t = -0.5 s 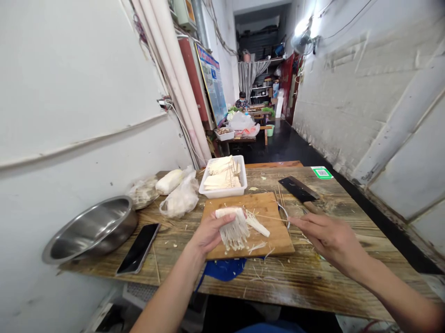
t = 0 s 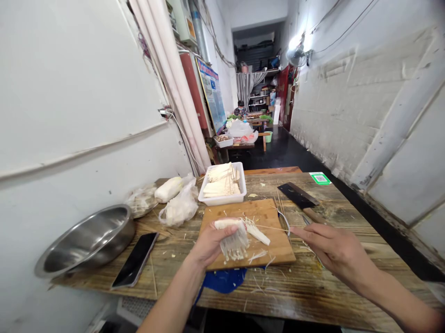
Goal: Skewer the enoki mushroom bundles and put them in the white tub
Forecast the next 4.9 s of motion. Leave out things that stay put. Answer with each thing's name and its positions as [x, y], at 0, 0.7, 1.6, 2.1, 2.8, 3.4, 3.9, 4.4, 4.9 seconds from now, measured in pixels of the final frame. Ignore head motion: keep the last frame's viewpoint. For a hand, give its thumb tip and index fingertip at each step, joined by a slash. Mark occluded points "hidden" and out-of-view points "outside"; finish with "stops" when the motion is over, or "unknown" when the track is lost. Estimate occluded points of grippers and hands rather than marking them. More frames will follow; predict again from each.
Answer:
large enoki mushroom bundle: [233, 238] [235, 241] [240, 239] [253, 243] [259, 248] [263, 248] [267, 247] [275, 259] [277, 259]
thin bamboo skewer: [271, 228] [275, 231] [280, 233] [281, 241] [281, 242] [284, 241] [288, 241] [292, 249] [293, 254]
left hand: [238, 228]/[241, 225] [242, 231]/[245, 228] [250, 232]/[252, 230] [265, 244]/[265, 238] [272, 248]/[271, 240] [267, 242]/[269, 238] [266, 243]/[269, 235] [277, 254]/[281, 249] [276, 261]/[278, 249]
right hand: [311, 238]/[291, 230] [316, 240]/[295, 234] [320, 241]/[299, 236] [311, 247]/[292, 243] [306, 247]/[287, 245] [309, 245]/[291, 246] [309, 246]/[293, 246] [305, 251]/[290, 253] [308, 260]/[284, 254]

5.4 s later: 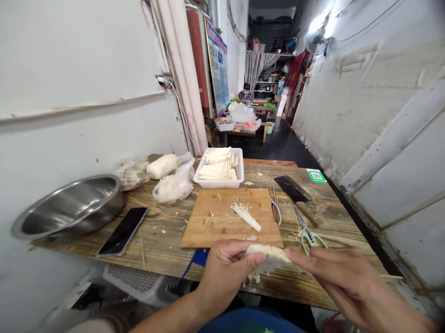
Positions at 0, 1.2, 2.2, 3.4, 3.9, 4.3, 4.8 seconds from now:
large enoki mushroom bundle: [268, 256] [265, 262] [268, 266] [296, 236] [280, 240] [279, 239] [283, 241]
small enoki mushroom bundle: [246, 216] [246, 216] [246, 216] [250, 220] [256, 223] [261, 226] [264, 228]
thin bamboo skewer: [286, 253] [282, 247] [283, 248] [315, 233] [296, 236] stops
left hand: [268, 257]/[270, 255] [262, 257]/[268, 247] [268, 259]/[273, 255] [255, 227]/[259, 227] [267, 214]/[264, 217] [270, 217]/[270, 218] [274, 222]/[275, 221]
right hand: [314, 269]/[283, 247] [303, 254]/[277, 250] [295, 256]/[277, 253] [317, 244]/[308, 236] [298, 242]/[286, 235] [297, 241]/[284, 234] [301, 243]/[286, 235]

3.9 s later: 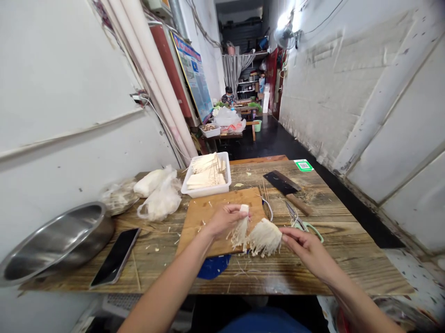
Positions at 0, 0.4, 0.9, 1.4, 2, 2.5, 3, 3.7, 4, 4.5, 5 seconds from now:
large enoki mushroom bundle: [265, 237] [263, 236] [265, 238] [264, 238] [259, 240] [254, 230] [251, 238] [239, 210] stops
small enoki mushroom bundle: [241, 225] [241, 227] [244, 229] [249, 234] [246, 241] [241, 232] [239, 240] hidden hidden hidden hidden
thin bamboo skewer: [280, 229] [279, 229] [280, 230] [278, 229] [271, 227] [269, 226] [266, 230] [238, 225] hidden hidden hidden
left hand: [250, 214]/[250, 217] [250, 216]/[253, 217] [254, 221]/[258, 219] [258, 224]/[263, 215] [261, 227]/[264, 230] [252, 226]/[254, 222] [254, 231]/[255, 225] [222, 213]/[221, 205] [238, 237]/[237, 220] stops
right hand: [281, 236]/[271, 231] [278, 235]/[268, 230] [281, 237]/[269, 231] [279, 234]/[268, 231] [271, 233]/[269, 237] [273, 235]/[265, 229] [271, 237]/[263, 237] [246, 232]/[238, 228] [249, 236]/[244, 236] [245, 236]/[241, 235] [242, 239]/[236, 227]

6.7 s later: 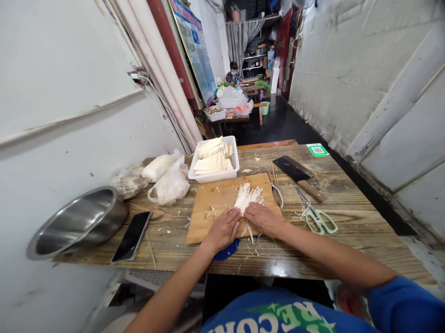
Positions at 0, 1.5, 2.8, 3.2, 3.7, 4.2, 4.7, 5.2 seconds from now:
large enoki mushroom bundle: [248, 199] [248, 174] hidden [209, 148] stops
left hand: [238, 224]/[243, 215] [230, 228]/[235, 223] [230, 227]/[235, 221] [231, 228]/[235, 221] [219, 217]/[227, 207] [163, 195]/[161, 186] [154, 207]/[159, 203] [133, 187]/[139, 182]
right hand: [249, 220]/[246, 219] [280, 188]/[276, 189] unknown

